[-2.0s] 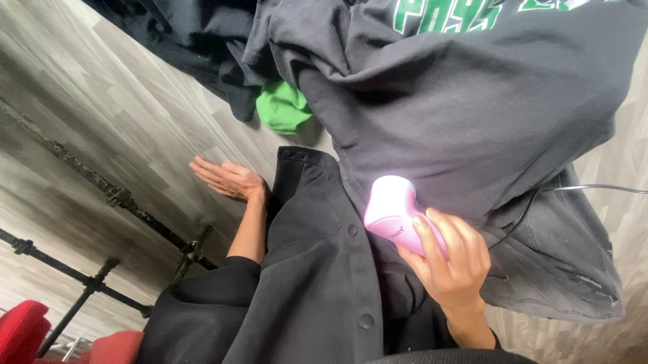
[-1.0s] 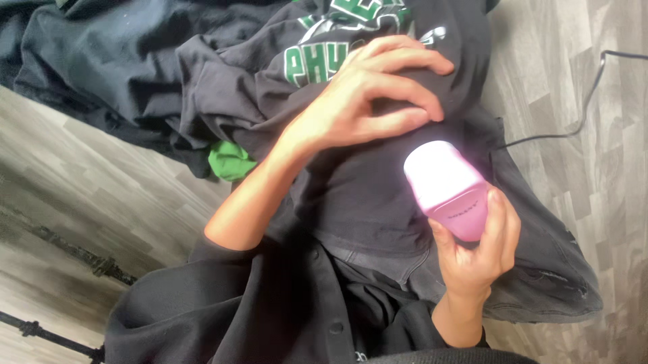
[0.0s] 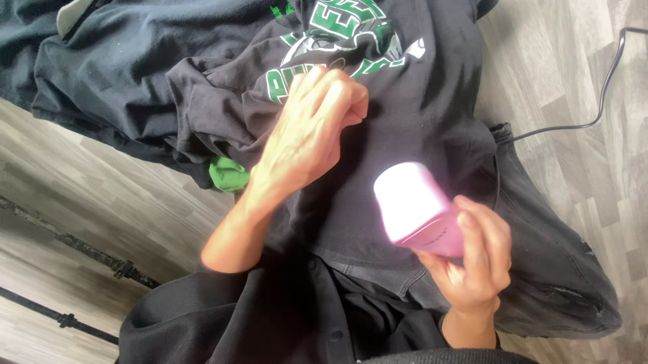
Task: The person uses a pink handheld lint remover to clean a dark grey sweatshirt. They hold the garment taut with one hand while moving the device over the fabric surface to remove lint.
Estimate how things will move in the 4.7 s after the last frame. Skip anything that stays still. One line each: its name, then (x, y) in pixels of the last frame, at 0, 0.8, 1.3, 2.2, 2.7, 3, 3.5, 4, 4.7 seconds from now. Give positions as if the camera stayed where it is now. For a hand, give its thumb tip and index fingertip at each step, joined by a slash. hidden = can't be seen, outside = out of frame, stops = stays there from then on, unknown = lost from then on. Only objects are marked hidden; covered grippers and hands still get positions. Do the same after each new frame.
pink corded lint remover: (422, 214) (405, 226) (457, 178) (462, 174) (409, 245) (412, 250) (385, 262) (443, 187) (450, 181)
dark grey sweatshirt with green print: (380, 116) (375, 112) (360, 116) (364, 88) (366, 116) (365, 112) (364, 114) (367, 94) (368, 93)
left hand: (342, 102)/(352, 118) (383, 127)/(365, 109) (367, 107)/(363, 113) (365, 107)/(353, 113) stops
right hand: (417, 247)/(463, 217) (404, 257)/(438, 227) (445, 211)/(507, 170) (435, 204)/(515, 166) (409, 256)/(424, 236) (414, 251)/(419, 241) (397, 266)/(385, 256) (426, 211)/(489, 177) (438, 206)/(502, 169)

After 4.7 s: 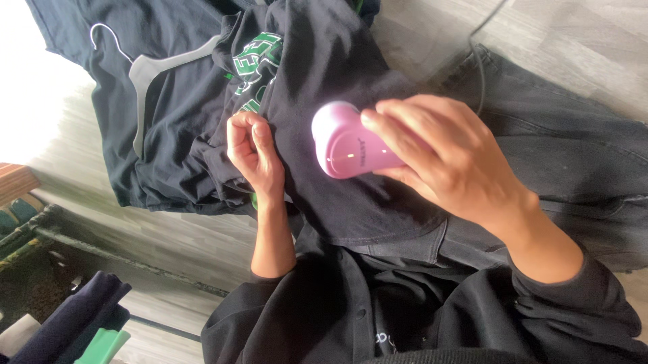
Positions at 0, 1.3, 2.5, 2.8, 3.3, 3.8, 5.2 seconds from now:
pink corded lint remover: (354, 144) (348, 226) (384, 179) (352, 142) (354, 178) (351, 192) (430, 134)
dark grey sweatshirt with green print: (319, 96) (308, 115) (315, 107) (312, 96) (324, 109) stops
left hand: (257, 124)/(264, 130) (258, 126)/(265, 130) (258, 124)/(266, 131) (257, 124)/(266, 132) (257, 123)/(266, 131) (257, 122)/(266, 130) (354, 266)/(364, 257)
right hand: (377, 167)/(372, 116) (382, 214)/(346, 210) (406, 202)/(397, 152) (367, 166)/(374, 115) (382, 189)/(364, 157) (378, 201)/(354, 177) (435, 163)/(449, 107)

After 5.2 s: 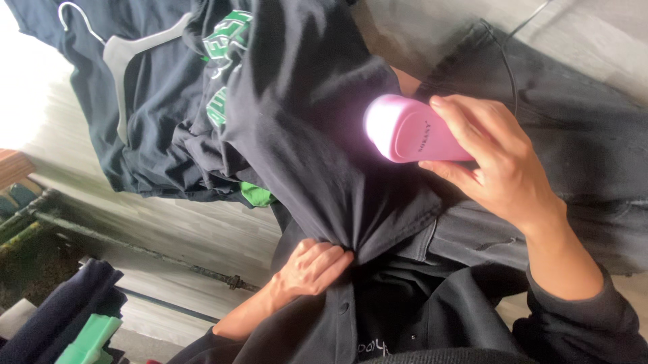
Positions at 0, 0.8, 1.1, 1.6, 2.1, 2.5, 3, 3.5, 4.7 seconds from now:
pink corded lint remover: (415, 131) (334, 158) (352, 144) (346, 155) (309, 213) (310, 250) (331, 178) (358, 214) (344, 233)
dark grey sweatshirt with green print: (309, 101) (276, 119) (249, 121) (238, 133) (227, 140) (227, 146) (232, 144) (272, 132) (286, 136)
left hand: (338, 264)/(349, 255) (303, 195)/(294, 175) (248, 164)/(231, 117) (206, 146)/(223, 142) (196, 145)/(217, 139) (204, 150)/(211, 141) (218, 189)/(219, 175) (280, 190)/(277, 201) (276, 189)/(273, 200)
right hand: (421, 163)/(436, 102) (350, 189)/(359, 131) (362, 175)/(371, 118) (351, 178)/(358, 132) (324, 235)/(312, 215) (320, 271)/(312, 248) (331, 201)/(356, 165) (375, 239)/(373, 207) (360, 245)/(349, 228)

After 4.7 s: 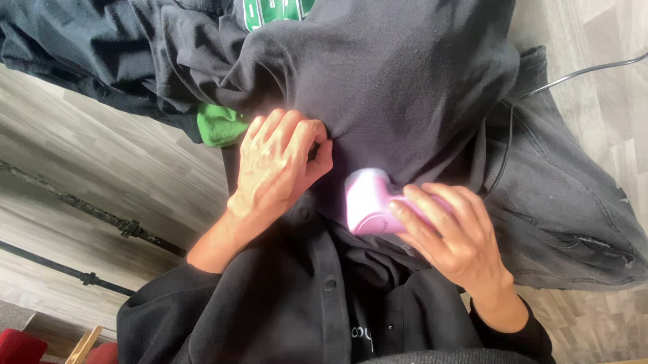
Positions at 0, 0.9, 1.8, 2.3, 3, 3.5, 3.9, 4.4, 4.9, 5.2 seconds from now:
pink corded lint remover: (381, 206) (401, 184) (428, 180) (459, 154) (431, 155) (425, 179) (419, 174) (412, 192) (402, 192) (424, 169)
dark grey sweatshirt with green print: (364, 71) (367, 66) (384, 69) (367, 60) (353, 56) (372, 54) (372, 62) (372, 68) (376, 72) (379, 73)
left hand: (313, 131)/(312, 144) (315, 133)/(311, 143) (377, 185)/(376, 192) (437, 224)/(435, 239) (426, 226)/(432, 229) (456, 253)/(448, 256) (325, 206)/(312, 207) (319, 147)/(301, 151) (318, 150)/(311, 154) (315, 148)/(311, 153)
right hand: (390, 223)/(397, 202) (417, 210)/(430, 179) (433, 189)/(469, 156) (456, 176)/(505, 144) (429, 170)/(485, 145) (432, 196)/(464, 162) (431, 186)/(458, 164) (431, 202)/(436, 189) (415, 208)/(430, 186) (427, 195)/(461, 164)

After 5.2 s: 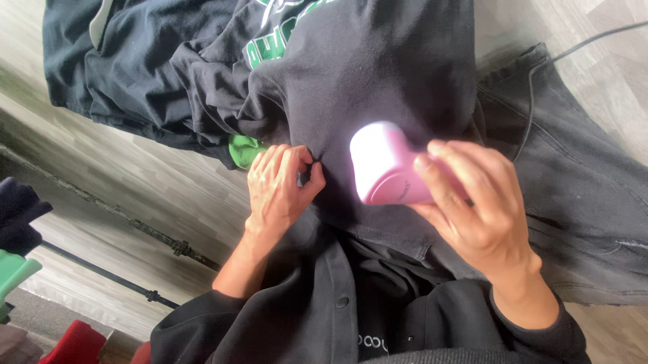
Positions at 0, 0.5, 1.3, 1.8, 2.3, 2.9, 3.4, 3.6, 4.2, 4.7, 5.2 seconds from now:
pink corded lint remover: (393, 169) (376, 196) (388, 194) (380, 199) (385, 204) (360, 211) (401, 177) (428, 165) (381, 212) (410, 118) (378, 194)
dark grey sweatshirt with green print: (359, 91) (355, 89) (358, 90) (353, 84) (356, 83) (326, 106) (329, 81) (331, 86) (336, 94) (318, 96) (353, 96)
left hand: (312, 162)/(306, 166) (310, 165)/(305, 166) (308, 164)/(304, 168) (272, 163)/(272, 162) (306, 140)/(321, 144) (142, 163)/(149, 142) (355, 237)/(334, 220) (359, 225)/(355, 222) (365, 264)/(365, 261) (372, 262)/(380, 261) (285, 160)/(305, 158)
right hand: (404, 194)/(421, 160) (395, 212)/(397, 189) (404, 214)/(410, 188) (403, 206)/(402, 195) (401, 224)/(405, 198) (380, 225)/(373, 208) (409, 210)/(438, 171) (429, 198)/(469, 158) (392, 232)/(398, 207) (408, 154)/(458, 102) (386, 220)/(399, 184)

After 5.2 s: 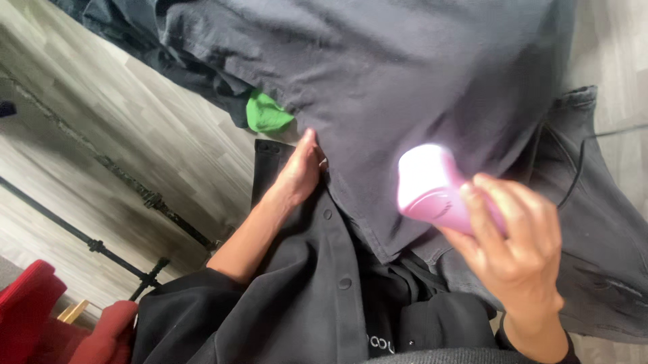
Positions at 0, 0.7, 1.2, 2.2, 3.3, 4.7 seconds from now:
pink corded lint remover: (437, 192) (355, 210) (358, 207) (496, 206) (438, 238) (425, 250)
left hand: (314, 132)/(332, 135) (293, 145)/(282, 122) (281, 144)/(264, 124) (411, 251)/(388, 237) (392, 259)/(375, 249) (366, 249)/(345, 250)
right hand: (434, 220)/(471, 187) (360, 231)/(360, 208) (371, 225)/(368, 207) (489, 233)/(538, 202) (443, 255)/(463, 232) (426, 270)/(450, 247)

